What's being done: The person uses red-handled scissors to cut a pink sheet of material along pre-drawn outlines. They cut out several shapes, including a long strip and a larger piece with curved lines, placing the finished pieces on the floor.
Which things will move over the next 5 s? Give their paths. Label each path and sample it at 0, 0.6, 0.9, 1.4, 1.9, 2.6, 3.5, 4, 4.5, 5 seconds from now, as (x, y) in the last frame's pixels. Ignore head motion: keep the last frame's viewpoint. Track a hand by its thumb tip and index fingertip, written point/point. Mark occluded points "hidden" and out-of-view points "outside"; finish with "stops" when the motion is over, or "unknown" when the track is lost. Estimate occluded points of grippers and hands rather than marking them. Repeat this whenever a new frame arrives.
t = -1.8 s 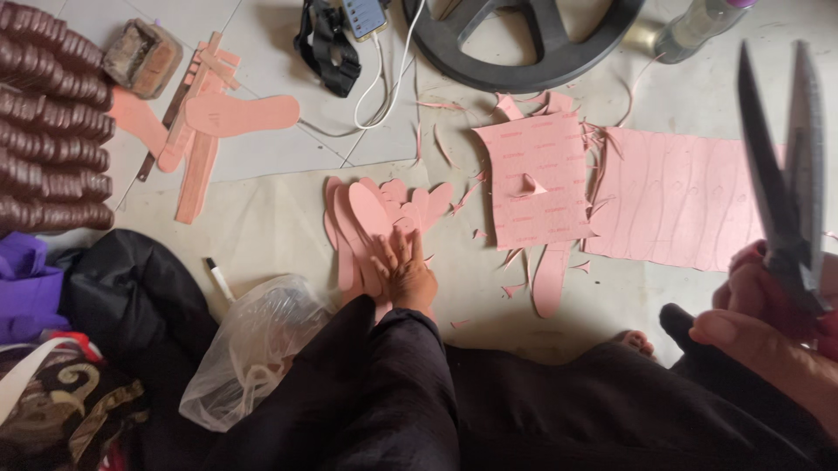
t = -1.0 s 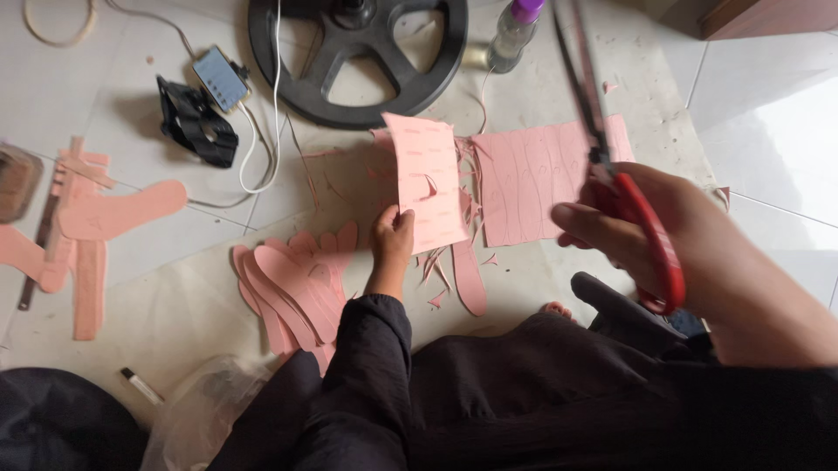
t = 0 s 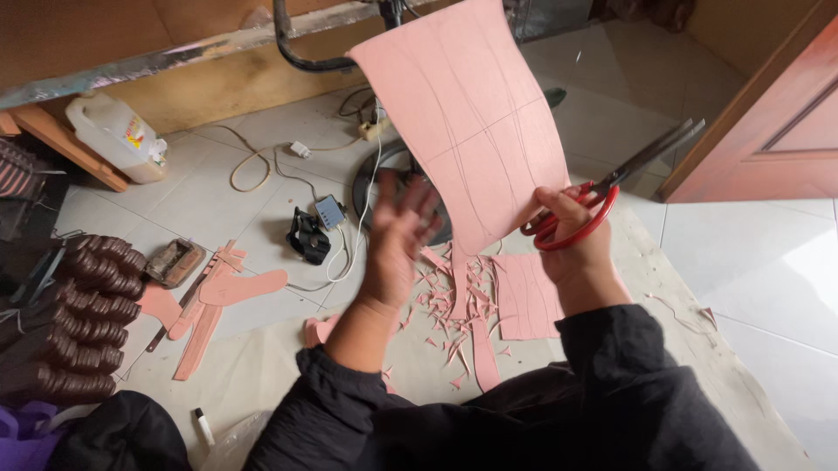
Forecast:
red-handled scissors: (602, 192) (576, 180) (554, 190) (519, 202) (507, 220) (450, 261) (462, 250) (462, 244) stops
pink sheet with drawn outlines: (465, 128) (403, 129) (430, 135) (385, 140) (372, 132) (318, 149) (319, 192) (316, 204) (312, 202) (314, 209)
left hand: (411, 211)/(390, 173) (406, 215)/(413, 192) (414, 220)/(420, 198) (434, 234)/(439, 232) (425, 255)/(432, 235) (388, 224)/(399, 206) (424, 251)/(460, 259) (449, 268)/(448, 249) (416, 253)/(457, 260) (440, 262)/(455, 259)
right hand: (548, 194)/(567, 194) (543, 179)/(527, 191) (517, 207)/(522, 210) (485, 224)/(483, 231) (473, 240)/(473, 239) (424, 267)/(426, 278) (446, 244)/(439, 274) (448, 239)/(443, 272) (437, 249)/(440, 273) (443, 241)/(444, 277)

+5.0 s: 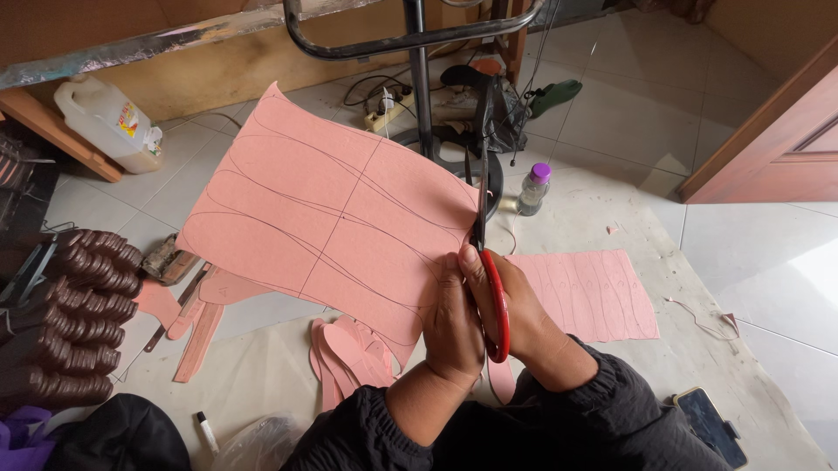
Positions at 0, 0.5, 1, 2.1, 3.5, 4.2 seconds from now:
red-handled scissors: (483, 251) (481, 248) (488, 245) (518, 241) (523, 233) (535, 226)
pink sheet with drawn outlines: (338, 218) (328, 208) (336, 199) (386, 161) (398, 156) (411, 146)
left hand: (464, 270)/(477, 265) (436, 254)/(473, 226) (436, 250)/(472, 225) (458, 244)/(497, 237) (459, 242)/(497, 240) (449, 247)/(471, 254)
right hand: (469, 249)/(466, 285) (470, 251)/(474, 294) (476, 249)/(487, 295) (508, 237)/(503, 279) (512, 225)/(512, 273) (520, 215)/(512, 266)

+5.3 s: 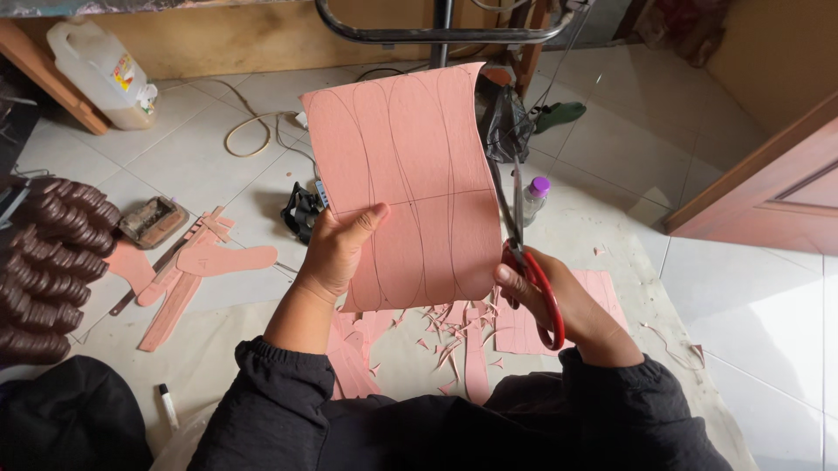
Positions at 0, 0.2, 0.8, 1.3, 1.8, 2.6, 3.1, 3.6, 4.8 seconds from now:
pink sheet with drawn outlines: (409, 192) (411, 191) (412, 194) (413, 193) (411, 191) (410, 192) (420, 207) (433, 213) (428, 212)
left hand: (381, 208)/(383, 186) (380, 207)/(382, 185) (381, 202)/(388, 188) (386, 204)/(391, 189) (386, 203)/(394, 196) (384, 203)/(389, 189) (388, 210)/(398, 205) (398, 217)/(411, 218) (396, 216)/(408, 213)
right hand: (496, 268)/(502, 282) (489, 272)/(495, 289) (498, 271)/(510, 294) (508, 254)/(518, 294) (504, 253)/(520, 300) (500, 253)/(519, 298) (510, 290)/(512, 303) (519, 282)/(516, 296) (516, 273)/(520, 296)

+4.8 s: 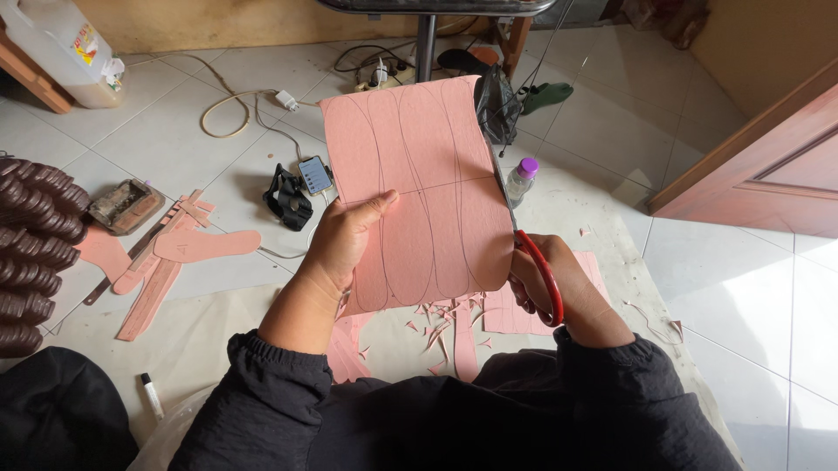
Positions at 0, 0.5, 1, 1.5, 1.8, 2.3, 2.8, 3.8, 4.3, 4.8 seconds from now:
red-handled scissors: (516, 232) (526, 234) (524, 227) (517, 229) (518, 230) (523, 227) (525, 227) (536, 256) (545, 258) (543, 268)
pink sheet with drawn outlines: (419, 192) (432, 202) (428, 200) (423, 201) (423, 200) (435, 215) (437, 215) (443, 216) stops
left hand: (386, 196)/(398, 194) (400, 205)/(410, 202) (400, 204)/(410, 207) (394, 204)/(404, 202) (395, 204)/(406, 204) (407, 216)/(417, 217) (406, 217)/(416, 221) (412, 218)/(423, 215) (420, 222)/(430, 225) (418, 223)/(428, 227)
right hand: (508, 254)/(512, 277) (502, 252)/(497, 248) (512, 247)/(508, 269) (510, 248)/(499, 265) (505, 249)/(497, 269) (510, 241)/(505, 251) (504, 241)/(502, 262) (506, 238)/(504, 246) (515, 235)/(508, 237) (520, 234)/(507, 242)

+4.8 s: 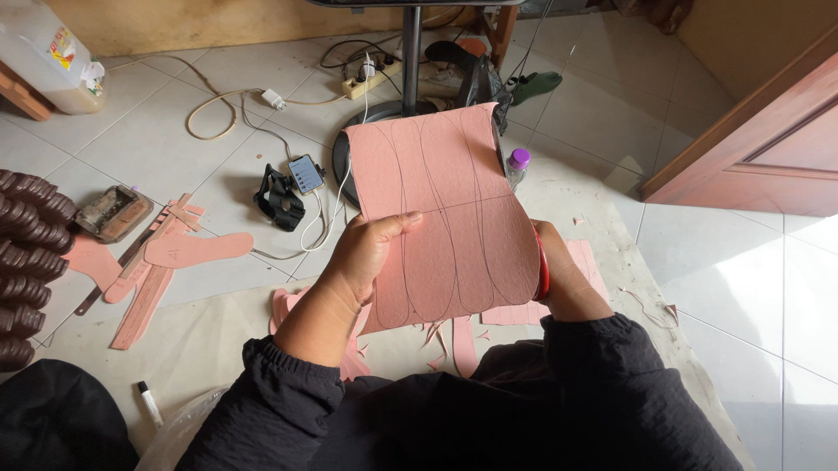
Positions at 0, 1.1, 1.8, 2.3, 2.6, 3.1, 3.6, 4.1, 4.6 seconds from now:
red-handled scissors: (541, 258) (504, 139) (517, 150) (519, 146) (533, 188) (536, 204) (555, 198) (513, 235) (509, 242)
pink sheet with drawn outlines: (441, 212) (450, 219) (457, 228) (465, 228) (468, 239) (457, 236) (452, 223) (435, 282) (454, 304)
left hand: (412, 217)/(423, 221) (419, 222)/(431, 219) (425, 231)/(436, 223) (435, 229)/(447, 224) (436, 239)/(445, 240) (433, 236)/(436, 227) (428, 222)/(391, 187) (426, 188)/(407, 193) (410, 183)/(398, 198)
right hand: (516, 225)/(503, 233) (499, 226)/(505, 235) (501, 222)/(500, 221) (499, 220)/(503, 219) (507, 217)/(513, 215) (514, 223)/(515, 218) (504, 220)/(506, 218) (481, 271)/(499, 270) (494, 271)/(492, 254)

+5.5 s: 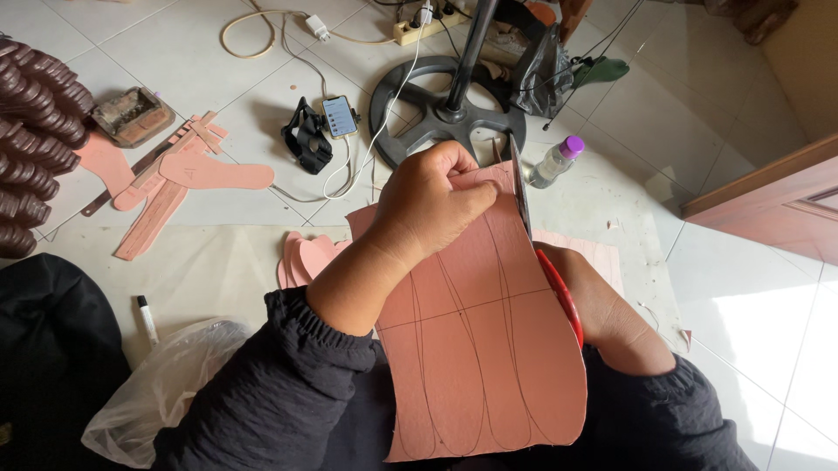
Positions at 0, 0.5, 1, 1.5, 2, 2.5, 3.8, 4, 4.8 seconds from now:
red-handled scissors: (534, 243) (529, 241) (523, 245) (522, 247) (522, 244) (528, 242) (626, 192) (656, 201) (529, 229)
pink sheet with drawn outlines: (471, 311) (470, 313) (463, 312) (459, 311) (457, 309) (461, 321) (507, 194) (537, 128) (365, 137)
left hand: (490, 187)/(469, 184) (488, 187)/(461, 186) (481, 188)/(457, 187) (482, 187)/(450, 187) (482, 168)/(470, 177) (503, 183)/(490, 189) (567, 270)/(533, 259) (566, 379)/(523, 271) (436, 173)/(488, 200)
right hand: (510, 297)/(505, 272) (505, 290)/(508, 282) (504, 281)/(503, 280) (500, 283)/(505, 287) (505, 265)/(509, 269) (512, 258)/(514, 265) (579, 192)/(581, 194) (602, 189)/(593, 194) (511, 223)/(483, 252)

